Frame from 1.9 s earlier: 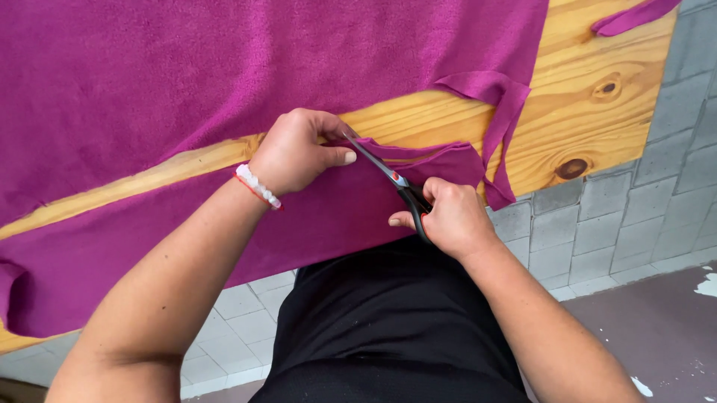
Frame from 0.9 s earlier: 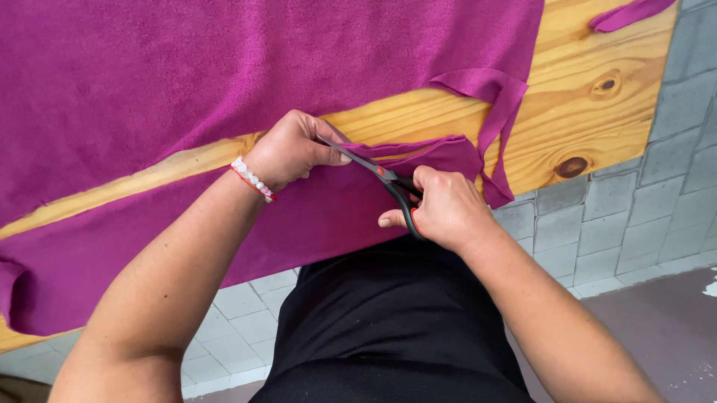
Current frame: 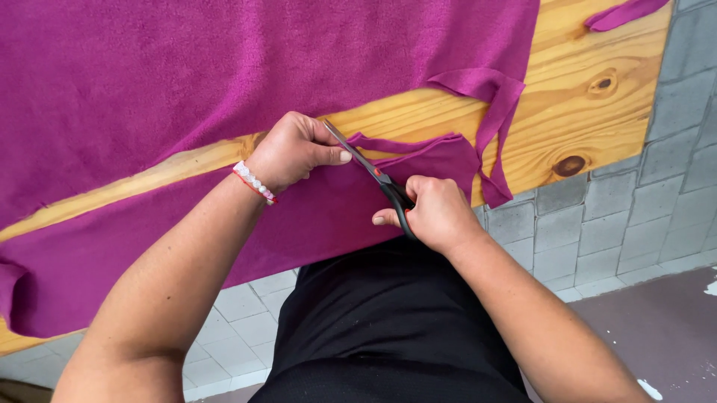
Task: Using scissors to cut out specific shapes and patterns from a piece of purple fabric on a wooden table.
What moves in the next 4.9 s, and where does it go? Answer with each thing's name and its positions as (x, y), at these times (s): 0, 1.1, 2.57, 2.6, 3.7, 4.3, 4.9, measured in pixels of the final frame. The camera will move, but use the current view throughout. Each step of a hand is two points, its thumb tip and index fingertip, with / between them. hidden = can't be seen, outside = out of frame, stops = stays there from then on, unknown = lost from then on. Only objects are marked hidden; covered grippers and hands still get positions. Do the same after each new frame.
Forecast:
black and red scissors: (383, 180) (571, 123) (549, 111) (546, 113) (533, 109) (497, 141) (477, 139)
long folded purple fabric panel: (263, 233) (219, 209) (227, 243) (229, 243) (240, 284) (216, 235) (225, 230)
long purple fabric scrap: (394, 146) (421, 65) outside stops
left hand: (349, 160)/(349, 150) (423, 103)/(410, 116) (427, 190)/(375, 123) (427, 189)/(373, 122) outside/(554, 297) (416, 215)/(408, 176) (393, 216)/(376, 134)
right hand: (376, 218)/(414, 211) (525, 159)/(540, 161) (530, 162)/(554, 140) (528, 164)/(552, 142) (505, 154)/(523, 143) (492, 183)/(517, 167) (467, 184)/(498, 174)

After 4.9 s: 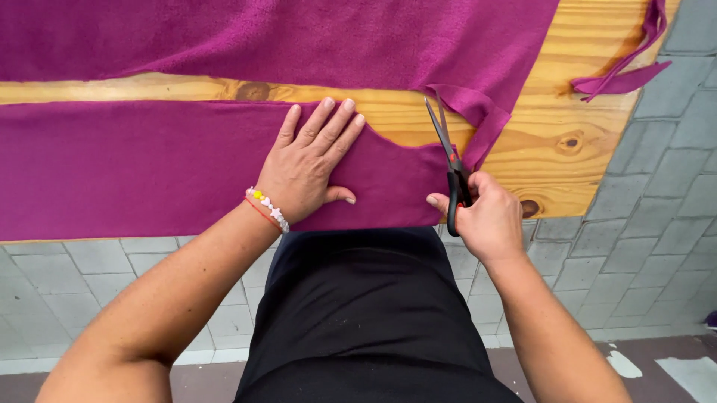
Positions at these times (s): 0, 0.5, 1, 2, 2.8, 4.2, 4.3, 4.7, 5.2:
black and red scissors: (454, 159) (471, 162) (463, 140) (434, 159) (434, 165) (422, 172) stops
long folded purple fabric panel: (174, 168) (191, 167) (195, 169) (192, 167) (190, 166) (190, 165) (190, 165) (187, 165) (181, 164)
left hand: (356, 207)/(363, 120) (361, 241)/(393, 179) (366, 242)/(397, 181) (371, 236)/(401, 184) (371, 235)/(401, 183) (371, 234)/(402, 183) (372, 234)/(402, 184) (369, 237)/(399, 190) (354, 232)/(385, 184)
right hand: (434, 198)/(463, 198) (493, 201)/(520, 171) (496, 171)/(527, 137) (457, 197)/(488, 168) (451, 208)/(484, 187) (429, 215)/(464, 197) (428, 215)/(464, 196) (430, 210)/(464, 192) (426, 210)/(462, 190)

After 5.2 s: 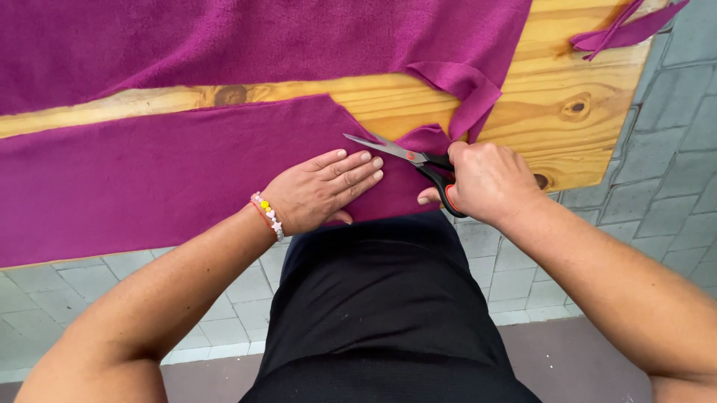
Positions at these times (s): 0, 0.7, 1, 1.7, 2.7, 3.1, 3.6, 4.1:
black and red scissors: (413, 157) (407, 156) (405, 156) (393, 157) (386, 166) (381, 169) (374, 170) (359, 166)
long folded purple fabric panel: (174, 179) (169, 180) (166, 179) (164, 180) (190, 193) stops
short purple fabric scrap: hidden hidden hidden hidden hidden (342, 140) (336, 135) (325, 131)
left hand: (354, 227)/(380, 176) (354, 225)/(380, 176) (353, 224)/(379, 175) (353, 229)/(377, 183) (309, 135)/(318, 99) (315, 137)/(320, 127) (310, 135)/(315, 127) (309, 136)/(312, 129)
right hand: (425, 198)/(462, 172) (415, 198)/(454, 174) (413, 198)/(450, 180) (395, 204)/(435, 185) (393, 205)/(430, 192) (382, 212)/(423, 192) (377, 209)/(416, 197) (357, 212)/(395, 196)

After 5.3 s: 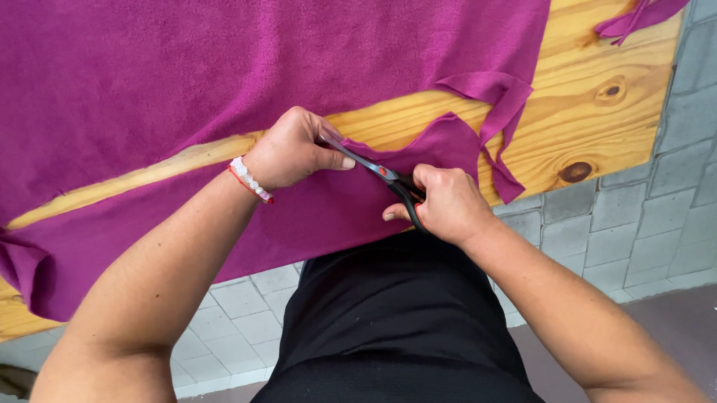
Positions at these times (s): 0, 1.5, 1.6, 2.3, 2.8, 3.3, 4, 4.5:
black and red scissors: (384, 172) (600, 86) (604, 87) (593, 71) (595, 72) (586, 69) (597, 69) (597, 69)
long folded purple fabric panel: (255, 228) (249, 217) (253, 215) (278, 214) (261, 222) (221, 235) (250, 210) (206, 220)
short purple fabric scrap: (364, 150) (380, 85) stops
left hand: (362, 168)/(361, 156) (400, 173)/(411, 151) (447, 196)/(460, 155) (474, 210)/(471, 116) (485, 211)/(490, 126) (379, 202)/(321, 154) (281, 234)/(217, 194) (66, 272)/(12, 275)
right hand: (387, 216)/(421, 199) (560, 137)/(594, 131) (571, 135)/(603, 131) (589, 119)/(633, 101) (575, 128)/(633, 100) (601, 125)/(621, 111) (395, 208)/(383, 153) (385, 198)/(382, 140)

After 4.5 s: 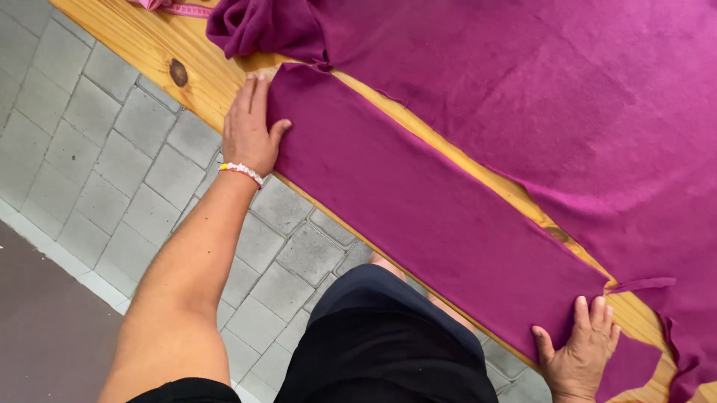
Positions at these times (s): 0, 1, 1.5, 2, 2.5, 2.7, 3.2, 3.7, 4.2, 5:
black and red scissors: outside outside outside (703, 384) (714, 374) (508, 214) (387, 113) (371, 107) (416, 149) (530, 255)
long folded purple fabric panel: (431, 213) (434, 216) (437, 223) (441, 229) (444, 235) (433, 223) (406, 203) (408, 206) (403, 186) (421, 200)
left hand: (295, 122)/(268, 81) (335, 87)/(325, 75) unknown
right hand: (535, 331)/(583, 301) (536, 331)/(581, 304) (645, 363)/(668, 359) outside (675, 402)/(675, 378) (519, 277)/(523, 262) (405, 154)/(413, 156) (386, 151)/(395, 153) (399, 191)/(415, 172) (491, 264)/(552, 259)

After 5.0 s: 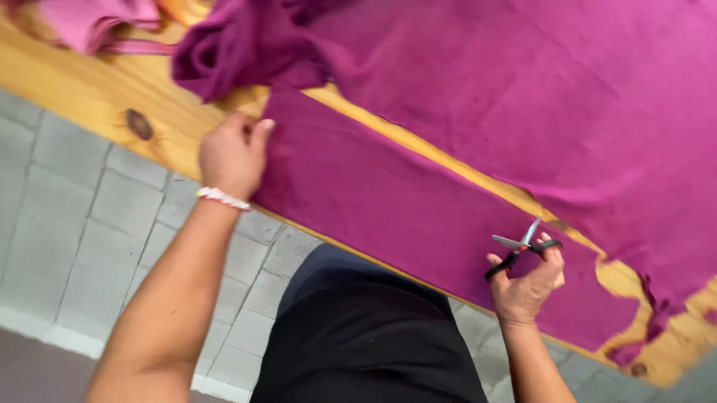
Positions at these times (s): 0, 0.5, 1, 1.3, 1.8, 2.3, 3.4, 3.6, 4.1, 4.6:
black and red scissors: (523, 246) (564, 274) (613, 295) (661, 313) (645, 303) (580, 273) (556, 274) (555, 272) stops
long folded purple fabric panel: (414, 213) (418, 213) (458, 240) (510, 256) (511, 256) (504, 251) (508, 255) stops
right hand: (486, 256)/(540, 244) (525, 278)/(582, 273) (571, 297)/(625, 296) (620, 316)/(675, 313) (599, 302)/(657, 302) (545, 282)/(601, 276) (519, 276)/(570, 278) stops

